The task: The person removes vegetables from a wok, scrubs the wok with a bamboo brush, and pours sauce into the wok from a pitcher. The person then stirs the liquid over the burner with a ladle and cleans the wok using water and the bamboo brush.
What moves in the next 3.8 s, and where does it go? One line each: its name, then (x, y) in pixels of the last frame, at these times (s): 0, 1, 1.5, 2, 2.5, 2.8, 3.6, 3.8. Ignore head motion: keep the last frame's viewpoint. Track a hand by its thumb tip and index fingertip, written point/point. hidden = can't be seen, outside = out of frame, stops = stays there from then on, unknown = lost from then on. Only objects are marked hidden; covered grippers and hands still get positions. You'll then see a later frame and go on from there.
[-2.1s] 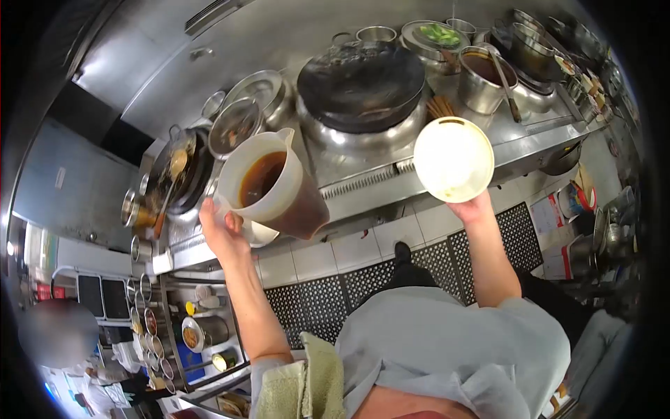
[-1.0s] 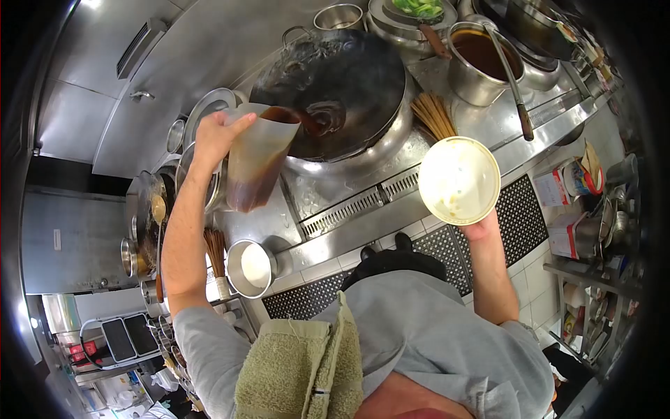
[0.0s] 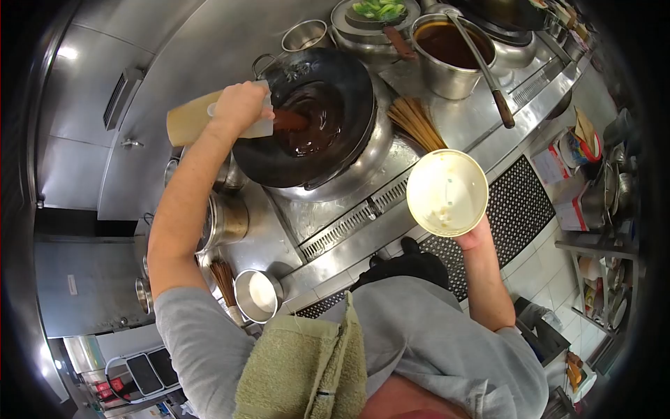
translucent plastic pitcher: (215, 115) (156, 38) (169, 38) (173, 42) (173, 42) (173, 43) (173, 46) (175, 49)
white round plastic tub: (447, 193) (431, 186) (437, 185) (437, 183) stops
left hand: (269, 113)/(260, 98) (206, 64)/(211, 62) (217, 68)/(218, 65) (219, 71)/(220, 68) (222, 70)/(223, 68) (222, 71)/(224, 68) (221, 75)/(226, 70) (222, 77)/(227, 72)
right hand: (466, 187)/(448, 180) (450, 181)/(431, 174) (455, 181)/(438, 173) stops

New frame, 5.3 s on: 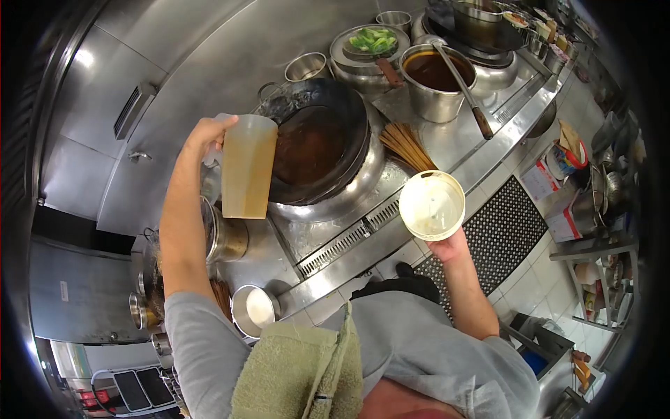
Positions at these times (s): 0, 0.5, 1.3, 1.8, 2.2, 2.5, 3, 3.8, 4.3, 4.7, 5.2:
translucent plastic pitcher: (248, 166) (255, 176) (380, 153) (512, 164) (536, 150) (533, 140) (520, 124) (520, 130) (489, 139) stops
white round plastic tub: (432, 205) (421, 211) (502, 159) (501, 143) (498, 138) (496, 128) (542, 118) hidden hidden hidden hidden
steel ladle with dark wooden handle: (463, 85) (463, 85) (463, 85) (463, 85) (463, 85) (463, 85) (463, 85) (461, 86) (454, 58) (373, 102) (339, 159)
left hand: (236, 118)/(226, 132) (233, 127)/(228, 139) (342, 208)/(313, 199) (491, 208)/(466, 199) (515, 191)/(497, 179) (513, 174)/(503, 168) (506, 156)/(494, 152) (513, 160)/(496, 148) (438, 232)/(427, 208) (327, 210)/(318, 198) (333, 195)/(326, 187)
right hand: (444, 204)/(431, 198) (434, 208)/(419, 204) (508, 158)/(503, 155) (509, 147)/(508, 148) (512, 151)/(506, 153) (528, 146)/(517, 149) (557, 80)/(550, 78) (463, 82)/(463, 62) (456, 78)/(460, 73) (392, 127)/(389, 118) (368, 180)/(352, 156)

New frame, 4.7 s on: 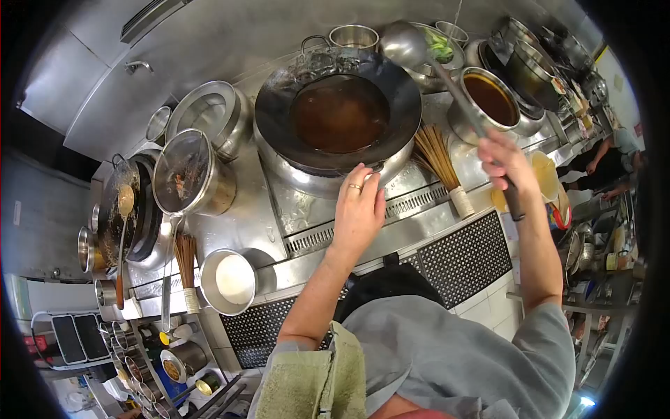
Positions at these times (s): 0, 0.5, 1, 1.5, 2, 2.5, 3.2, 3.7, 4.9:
steel ladle with dark wooden handle: (463, 105) (394, 142) (408, 137) (397, 131) (440, 96) (422, 80) (396, 145) (409, 143) (409, 143)
black wok with loop handles: (338, 110) (338, 110) (338, 110) (338, 110) (338, 110) (338, 110) (338, 110) (340, 109) (349, 92)
left hand: (381, 192)/(377, 177) (391, 178)/(387, 167) (388, 169)/(382, 166) (386, 170)/(383, 167) (385, 172)/(382, 168) (385, 173)/(382, 167) (383, 174)/(380, 168) (389, 168)/(380, 166) (389, 152)/(376, 157)
right hand: (488, 140)/(477, 128) (427, 175)/(414, 145) (433, 169)/(422, 141) (411, 153)/(406, 140) (466, 98)/(477, 113) (436, 103)/(429, 82) (417, 177)/(407, 153) (472, 258)/(461, 233) (436, 228)/(432, 230)

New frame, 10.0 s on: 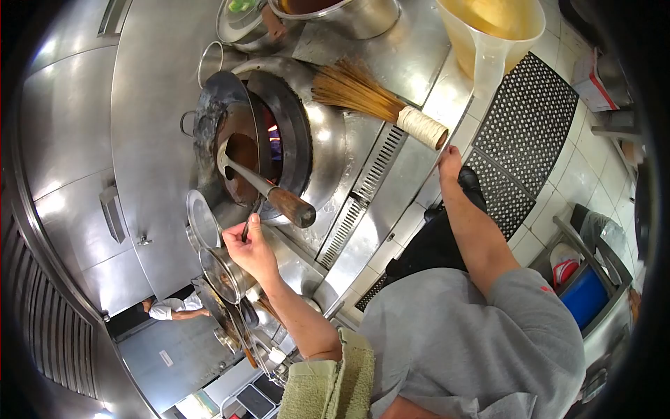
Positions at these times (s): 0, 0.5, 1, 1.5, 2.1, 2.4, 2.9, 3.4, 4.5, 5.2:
steel ladle with dark wooden handle: (259, 183) (259, 183) (259, 183) (259, 183) (246, 201) (251, 197) (258, 191) (263, 187) (263, 187) (230, 213)
black wok with loop handles: (229, 140) (230, 140) (229, 141) (244, 152) stops
left hand: (253, 215)/(249, 229) (254, 214)/(249, 228) (253, 214)/(248, 228) (276, 215)/(269, 224) (267, 228)/(272, 228) (267, 222)/(272, 226) (371, 328)/(368, 320) (331, 387)/(331, 383) (332, 349)/(330, 348) (353, 339)/(357, 340)
right hand: (447, 145)/(444, 148) (447, 143)/(444, 147) (449, 143)/(445, 147) (474, 236)/(473, 228) (278, 221)/(268, 191) (288, 220)/(272, 191) (313, 215)/(281, 191) (300, 388)/(303, 383) (318, 301)/(309, 290) (295, 265)/(309, 249)

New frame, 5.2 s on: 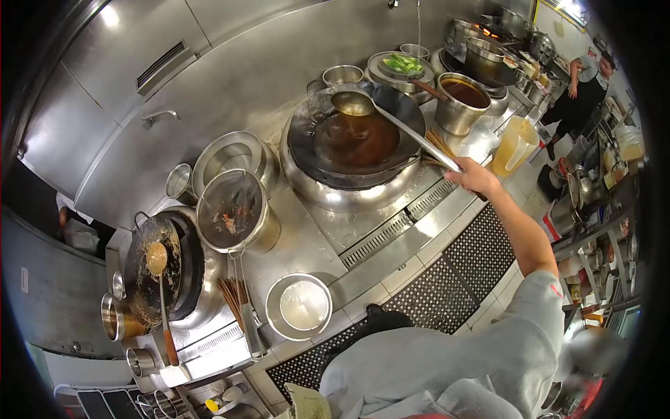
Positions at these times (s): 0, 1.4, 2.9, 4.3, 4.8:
steel ladle with dark wooden handle: (408, 132) (214, 174) (176, 205) (184, 205) (135, 267)
left hand: (306, 381)/(308, 384) (255, 417)/(257, 417) (237, 417)/(239, 418) outside (229, 406)/(231, 406)
right hand: (448, 177)/(454, 176) (219, 204)/(216, 207) (165, 209)/(167, 211) (173, 214)/(176, 214) (125, 278)/(128, 282)

